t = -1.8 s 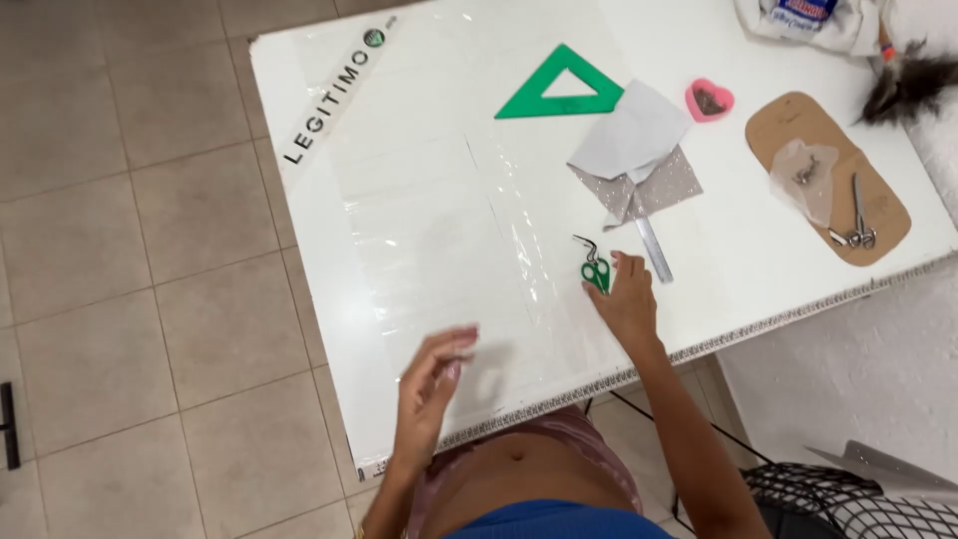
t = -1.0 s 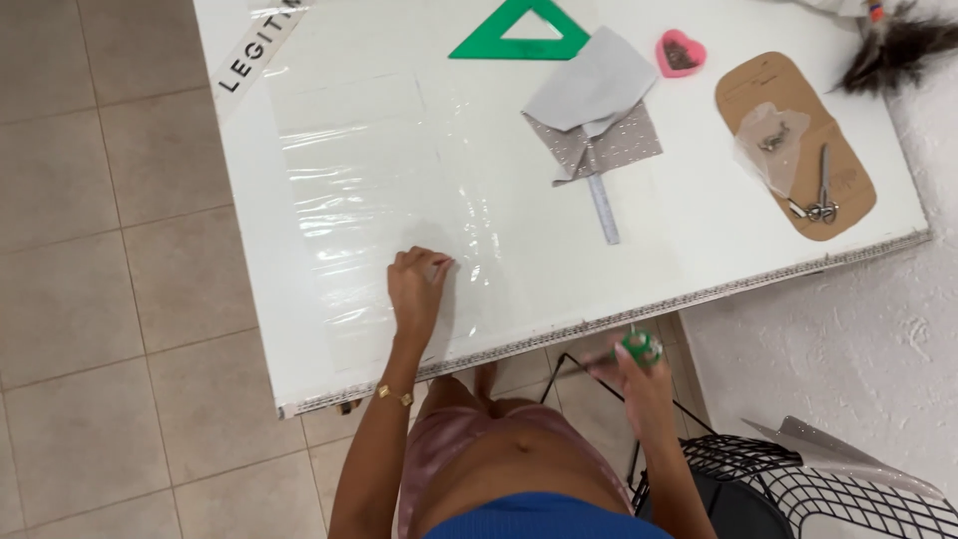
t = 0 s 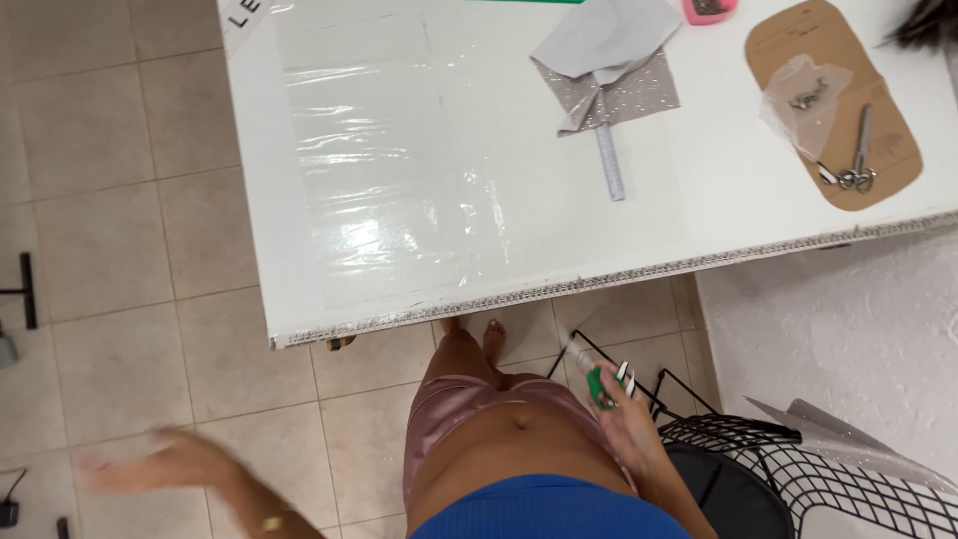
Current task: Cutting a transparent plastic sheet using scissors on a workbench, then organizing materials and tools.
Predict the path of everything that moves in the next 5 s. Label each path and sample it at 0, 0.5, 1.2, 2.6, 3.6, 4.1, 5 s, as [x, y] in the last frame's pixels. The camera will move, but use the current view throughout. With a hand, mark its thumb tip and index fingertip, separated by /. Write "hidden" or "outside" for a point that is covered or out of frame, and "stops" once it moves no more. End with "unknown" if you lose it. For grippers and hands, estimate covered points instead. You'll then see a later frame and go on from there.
green-handled scissors: [593, 374] [566, 355] [492, 345] [477, 306] [480, 300] [479, 287] [470, 251]
left hand: [157, 423]/[98, 456] [455, 309]/[458, 290] [471, 314]/[461, 278] [466, 316]/[456, 280] [465, 279]/[465, 271] [458, 276]/[461, 271] [453, 280]/[459, 276]
right hand: [603, 376]/[591, 368] [557, 368]/[543, 347] [478, 367]/[476, 358] [455, 320]/[464, 325] [459, 313]/[468, 319] [459, 301]/[467, 306] [449, 267]/[460, 275]

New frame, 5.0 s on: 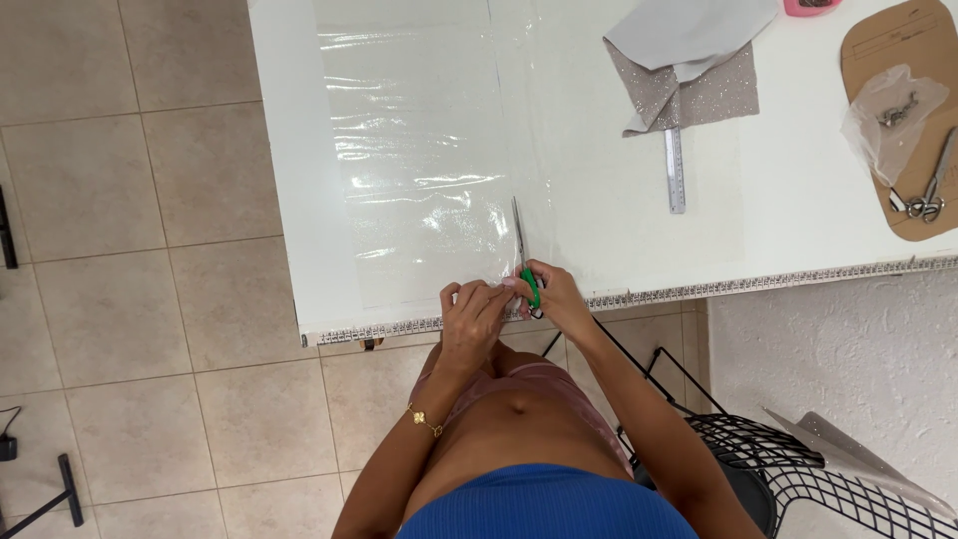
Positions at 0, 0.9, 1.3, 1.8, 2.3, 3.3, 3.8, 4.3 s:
green-handled scissors: [524, 264] [519, 222] [517, 199] [510, 171] [509, 145] [502, 81] [495, 45] [492, 14]
transparent plastic sheet: [427, 157] [423, 142] [421, 136] [415, 137] [408, 133] [412, 131] [414, 131] [416, 139]
right hand: [503, 281]/[510, 286] [499, 240]/[506, 246] [496, 214]/[503, 221] [490, 184]/[498, 194] [487, 157]/[499, 169] [479, 93]/[493, 112] [473, 54]/[482, 75] [468, 24]/[478, 47]

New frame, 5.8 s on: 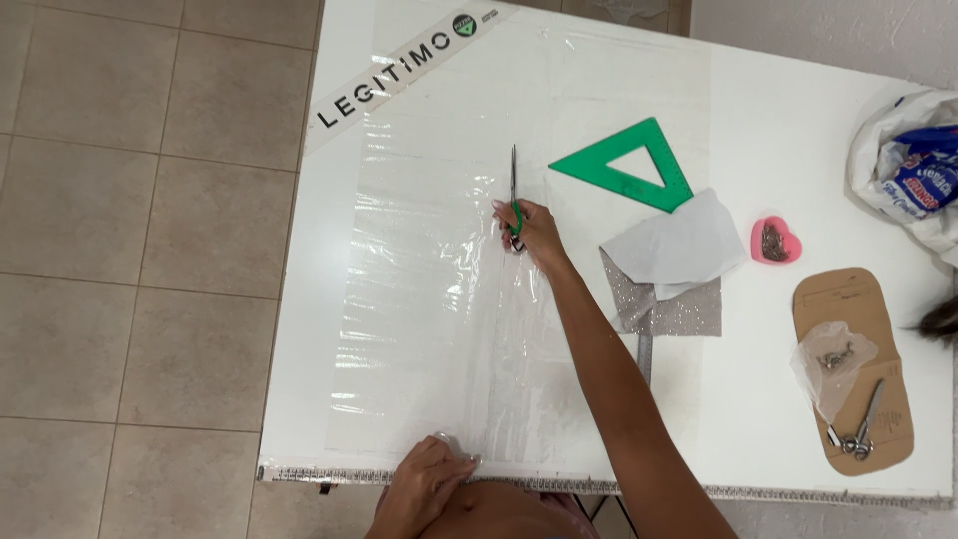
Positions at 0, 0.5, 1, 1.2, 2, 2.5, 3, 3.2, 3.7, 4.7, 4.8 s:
green-handled scissors: [513, 201] [556, 179] [557, 165] [558, 163] [552, 163] [537, 161] [534, 160] [522, 157] [514, 157] [490, 155] [490, 155]
left hand: [470, 471]/[475, 467] [502, 337]/[486, 296] stops
right hand: [493, 202]/[499, 220] [554, 195]/[552, 205] [570, 186]/[569, 191] [569, 185]/[569, 189] [563, 185]/[564, 186] [545, 184]/[547, 185] [542, 182]/[547, 183] [531, 182]/[537, 181] [522, 179]/[530, 177] [498, 178]/[505, 175] [498, 178]/[504, 176]

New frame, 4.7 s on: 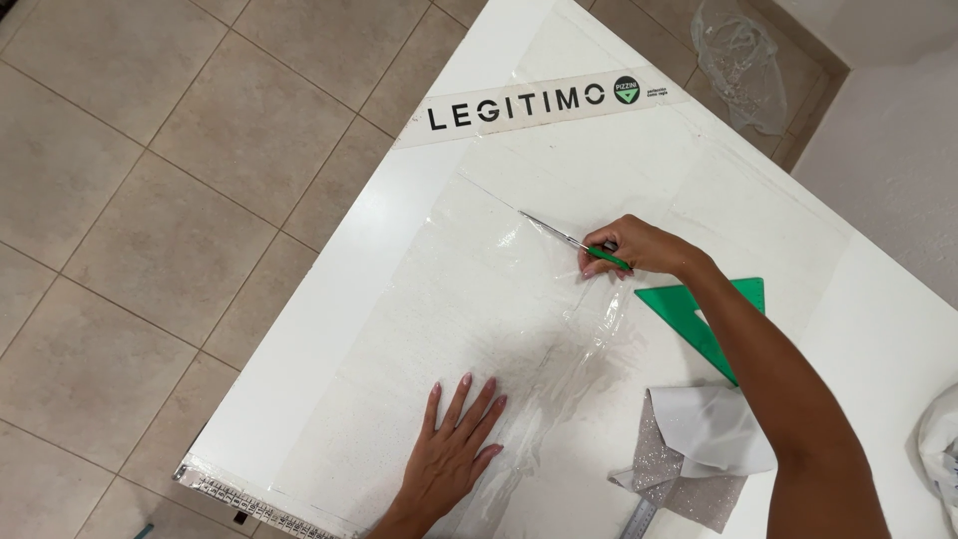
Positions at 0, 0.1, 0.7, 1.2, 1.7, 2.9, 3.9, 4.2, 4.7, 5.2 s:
green-handled scissors: [584, 246] [584, 246] [563, 236] [554, 229] [542, 220] [508, 205] outside outside outside outside
transparent plastic sheet: [443, 356] [443, 356] [443, 356] [443, 356] [443, 356] [443, 356] [376, 364] [363, 366] [365, 371] [354, 380]
left hand: [504, 444]/[506, 395] [504, 444]/[506, 395] [503, 445]/[505, 395] [502, 447]/[503, 395] [502, 445]/[503, 395] [499, 445]/[499, 396] [224, 349]/[200, 325] [211, 399]/[223, 412] [220, 420]/[217, 418] [309, 463]/[316, 428]
right hand: [581, 275]/[589, 275] [581, 274]/[588, 274] [561, 263]/[564, 263] [548, 259]/[565, 256] [539, 251]/[549, 248] [501, 237]/[520, 234] outside outside outside outside

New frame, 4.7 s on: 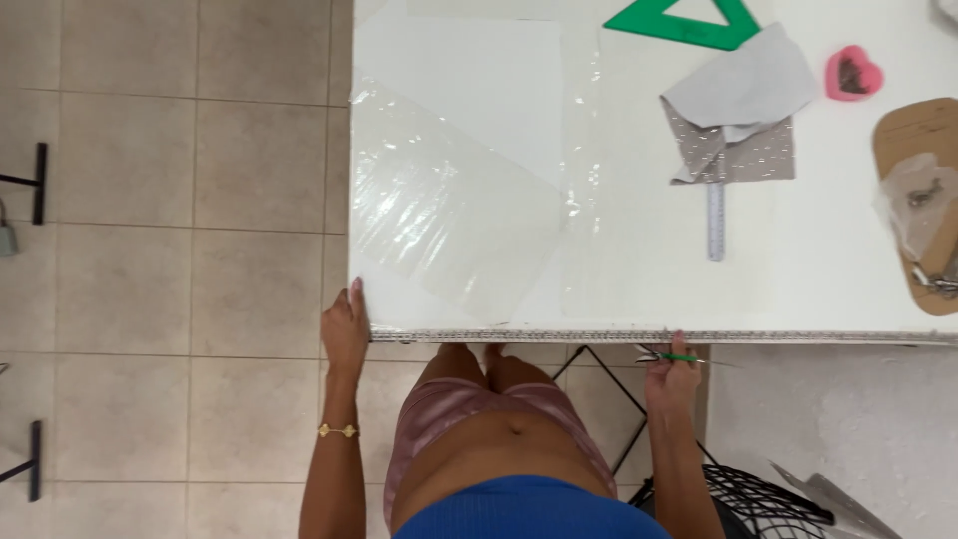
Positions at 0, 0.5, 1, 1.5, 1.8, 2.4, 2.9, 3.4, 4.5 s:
green-handled scissors: [677, 358] [672, 387] [528, 366] [524, 328] [526, 321] [527, 327] [525, 314] [527, 313] [526, 287]
left hand: [361, 281]/[359, 301] [437, 272]/[426, 239] [493, 238]/[495, 201] [496, 230]/[496, 193] [496, 231]/[495, 194] [495, 231]/[494, 195] [494, 232]/[493, 195] [494, 233]/[493, 195] [490, 232]/[485, 193]
right hand: [679, 334]/[681, 351] [685, 360]/[667, 360] [509, 368]/[502, 375] [502, 340]/[504, 344] [503, 334]/[504, 341] [504, 340]/[505, 347] [503, 326]/[504, 334] [504, 323]/[507, 332] [502, 296]/[503, 307]

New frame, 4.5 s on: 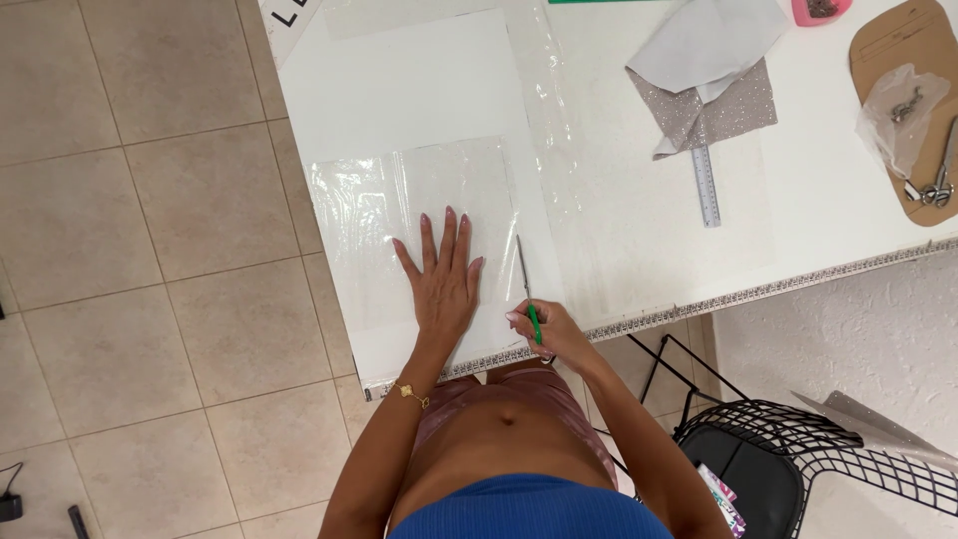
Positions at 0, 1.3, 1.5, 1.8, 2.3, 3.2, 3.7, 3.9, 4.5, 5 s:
green-handled scissors: [530, 301] [529, 289] [526, 285] [526, 277] [524, 269] [523, 249] [523, 245] [524, 238] [547, 228] [663, 243]
transparent plastic sheet: [416, 232] [420, 240] [420, 241] [421, 246] [421, 249] [421, 264] [421, 267] [423, 269] [427, 273] [393, 173]
left hand: [482, 258]/[467, 217] [479, 264]/[468, 225] [479, 266]/[469, 227] [480, 270]/[470, 231] [480, 274]/[470, 233] [484, 287]/[475, 247] [486, 291]/[477, 251] [487, 294]/[477, 254] [490, 296]/[480, 255] [463, 224]/[461, 244]
right hand: [508, 316]/[511, 325] [506, 302]/[512, 312] [504, 296]/[508, 308] [503, 288]/[507, 299] [502, 280]/[507, 293] [501, 258]/[508, 272] [500, 252]/[510, 268] [499, 247]/[508, 261] [524, 238]/[526, 247] [637, 268]/[675, 225]

